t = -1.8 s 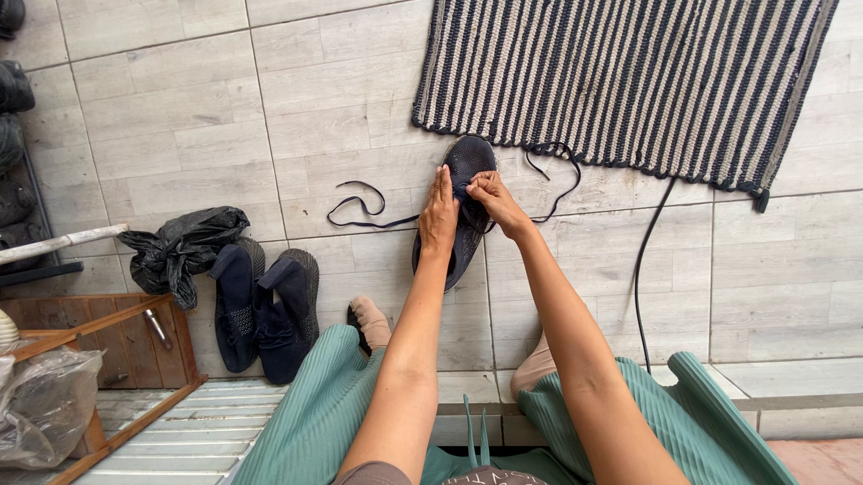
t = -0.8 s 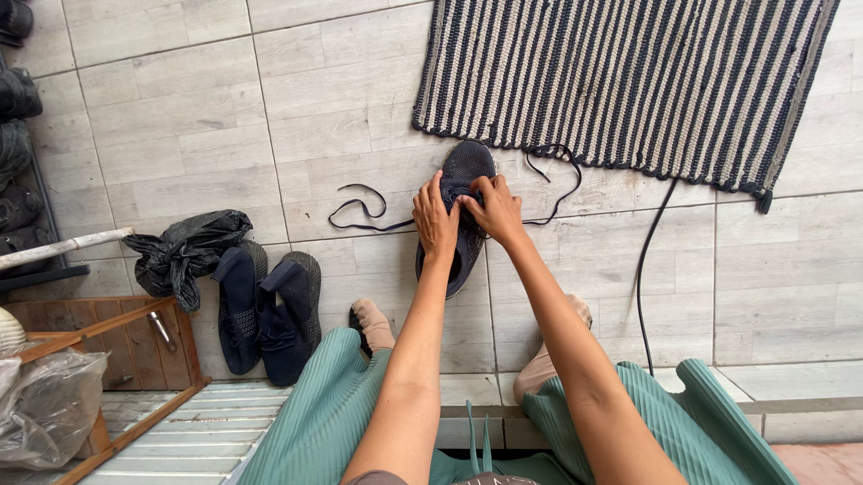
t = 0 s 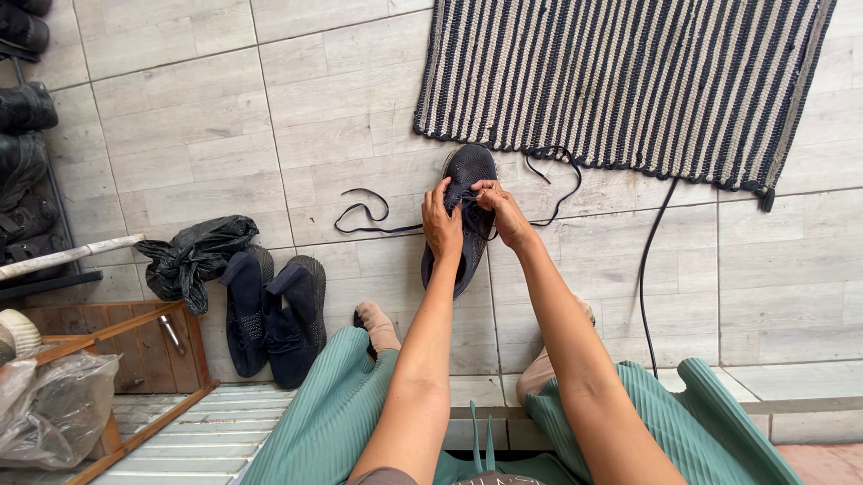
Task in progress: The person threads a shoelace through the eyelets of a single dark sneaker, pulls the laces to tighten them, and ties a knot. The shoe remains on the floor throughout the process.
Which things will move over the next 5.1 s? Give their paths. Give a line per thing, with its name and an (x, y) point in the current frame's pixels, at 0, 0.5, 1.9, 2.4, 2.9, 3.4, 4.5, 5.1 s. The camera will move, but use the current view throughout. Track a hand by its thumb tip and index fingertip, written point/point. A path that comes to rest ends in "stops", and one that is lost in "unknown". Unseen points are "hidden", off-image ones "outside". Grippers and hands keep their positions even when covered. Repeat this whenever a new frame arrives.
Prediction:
dark navy knit sneaker: (465, 218) (466, 218) (457, 243) (457, 243) (457, 243) (457, 243) (458, 241) (447, 288)
dark flat shoelace: (469, 197) (469, 214) (488, 207) (466, 230) outside outside (313, 234) (388, 268)
left hand: (460, 205)/(446, 180) (457, 199)/(441, 181) (440, 208)/(423, 224) (428, 200)/(431, 219) outside unknown
right hand: (481, 198)/(474, 189) (466, 231)/(484, 226) (547, 173)/(547, 193) (493, 282)/(498, 274) outside outside (459, 247)/(476, 225) (455, 194)/(462, 231)

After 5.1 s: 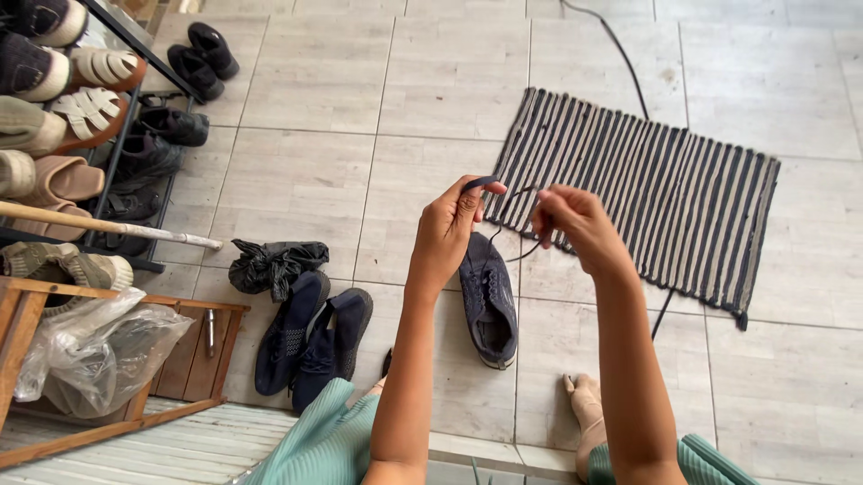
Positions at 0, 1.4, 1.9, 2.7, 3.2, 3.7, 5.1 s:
dark flat shoelace: (502, 216) (506, 273) (546, 225) (489, 288) (494, 291) (485, 288) (486, 281)
left hand: (481, 183)/(502, 191) (572, 158)/(603, 163) (539, 267)/(537, 210) (479, 283)/(475, 283) (487, 302)/(479, 298) (474, 290)/(479, 297) (415, 237)/(376, 226)
right hand: (541, 192)/(538, 218) (514, 220)/(500, 221) (579, 186)/(551, 190) (495, 297)/(505, 288) (506, 295)/(509, 286) (488, 305)/(496, 292) (514, 272)/(517, 274)

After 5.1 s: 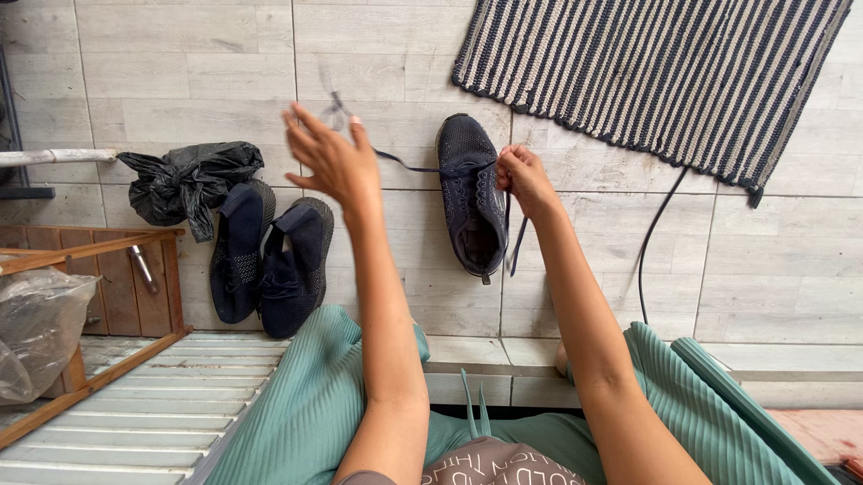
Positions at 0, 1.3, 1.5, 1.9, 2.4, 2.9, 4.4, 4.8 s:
dark flat shoelace: (461, 168) (463, 173) (463, 174) (466, 175) (469, 174) (483, 183) (473, 197) (478, 185)
left hand: (356, 119)/(292, 107) (442, 173)/(438, 179) (441, 173)/(441, 176) (451, 176)/(447, 184) (471, 196)/(469, 201) (544, 240)/(545, 241) (440, 197)/(440, 202) (420, 197)/(423, 200)
right hand: (498, 154)/(502, 158) (481, 179)/(488, 173) (478, 185)/(491, 175) (478, 177)/(487, 185) (488, 175)/(492, 175) (493, 166)/(497, 161) (522, 207)/(527, 195) (576, 161)/(574, 152)

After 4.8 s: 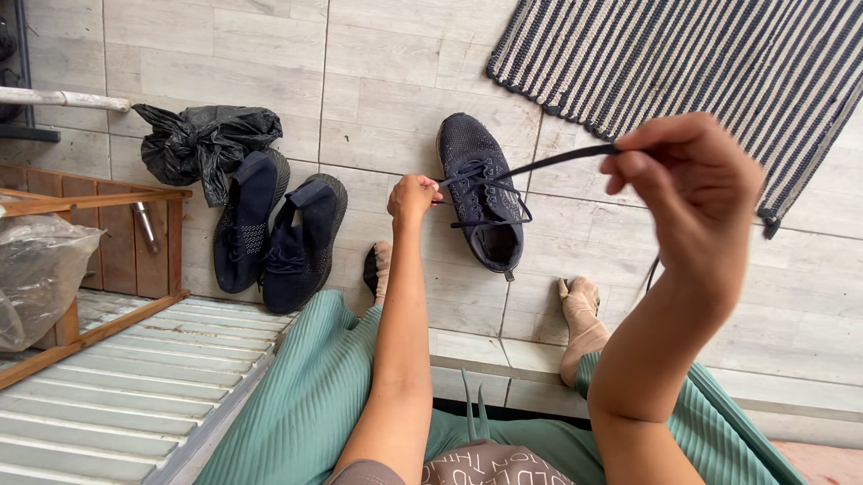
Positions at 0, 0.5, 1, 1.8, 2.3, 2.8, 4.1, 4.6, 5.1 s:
dark flat shoelace: (502, 176) (491, 155) (559, 111) (467, 169) (452, 168) (451, 171) (463, 176) stops
left hand: (434, 185)/(436, 188) (470, 123)/(504, 144) (457, 93)/(476, 117) (455, 80)/(453, 99) (444, 143)/(432, 150) (444, 175)/(437, 175) (457, 182)/(454, 180) stops
right hand: (628, 157)/(627, 147) (522, 158)/(518, 145) (814, 148)/(803, 152) (488, 176)/(490, 171) (471, 181)/(473, 173) (469, 182)/(469, 175) (471, 188)/(477, 186) (471, 183)/(465, 182) (470, 186)/(469, 182)

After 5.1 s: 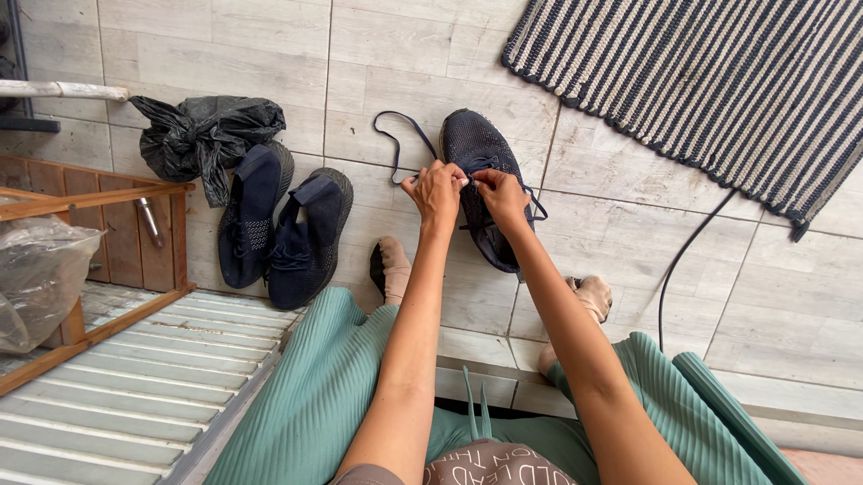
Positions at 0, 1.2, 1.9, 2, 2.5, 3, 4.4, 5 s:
dark flat shoelace: (471, 179) (493, 175) (514, 174) (494, 167) (485, 167) (503, 191) (493, 171) (500, 183)
left hand: (463, 179)/(461, 181) (472, 175)/(461, 167) (480, 183)/(461, 174) (478, 182)/(462, 176) (469, 177)/(458, 177) (471, 178)/(461, 179) (481, 184)/(471, 180) (473, 174)/(465, 171)
right hand: (477, 183)/(476, 178) (536, 174)/(535, 176) (574, 176)/(568, 164) (514, 176)/(507, 166) (497, 184)/(497, 184) (558, 236)/(559, 227) (489, 189)/(489, 188) (511, 201)/(517, 198)

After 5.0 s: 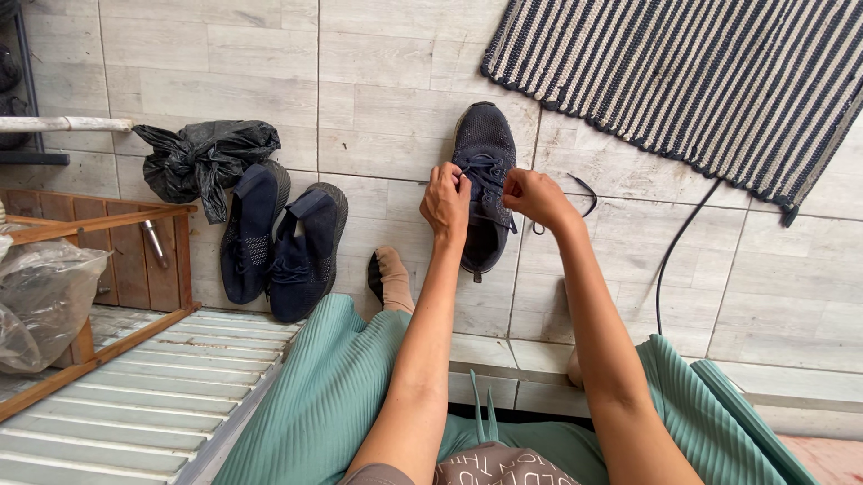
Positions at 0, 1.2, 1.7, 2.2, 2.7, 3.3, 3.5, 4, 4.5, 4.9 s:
dark flat shoelace: (491, 183) (499, 180) (515, 165) (562, 168) (580, 158) (585, 166) (586, 163) (565, 165) stops
left hand: (465, 176)/(457, 174) (478, 189)/(470, 183) (490, 169)/(483, 173) (517, 191)/(515, 176) (561, 170)/(523, 142) (501, 185)/(506, 164) (497, 187)/(499, 183) (455, 189)/(445, 203) (446, 165)/(432, 177) (466, 181)/(462, 189)
right hand: (504, 200)/(509, 196) (519, 196)/(522, 185) (547, 160)/(546, 170) (674, 151)/(671, 149) (761, 142)/(768, 143) (774, 150)/(782, 150) (762, 147)/(767, 147) (763, 150)/(771, 146) (745, 153)/(754, 154) (728, 150)/(732, 151)

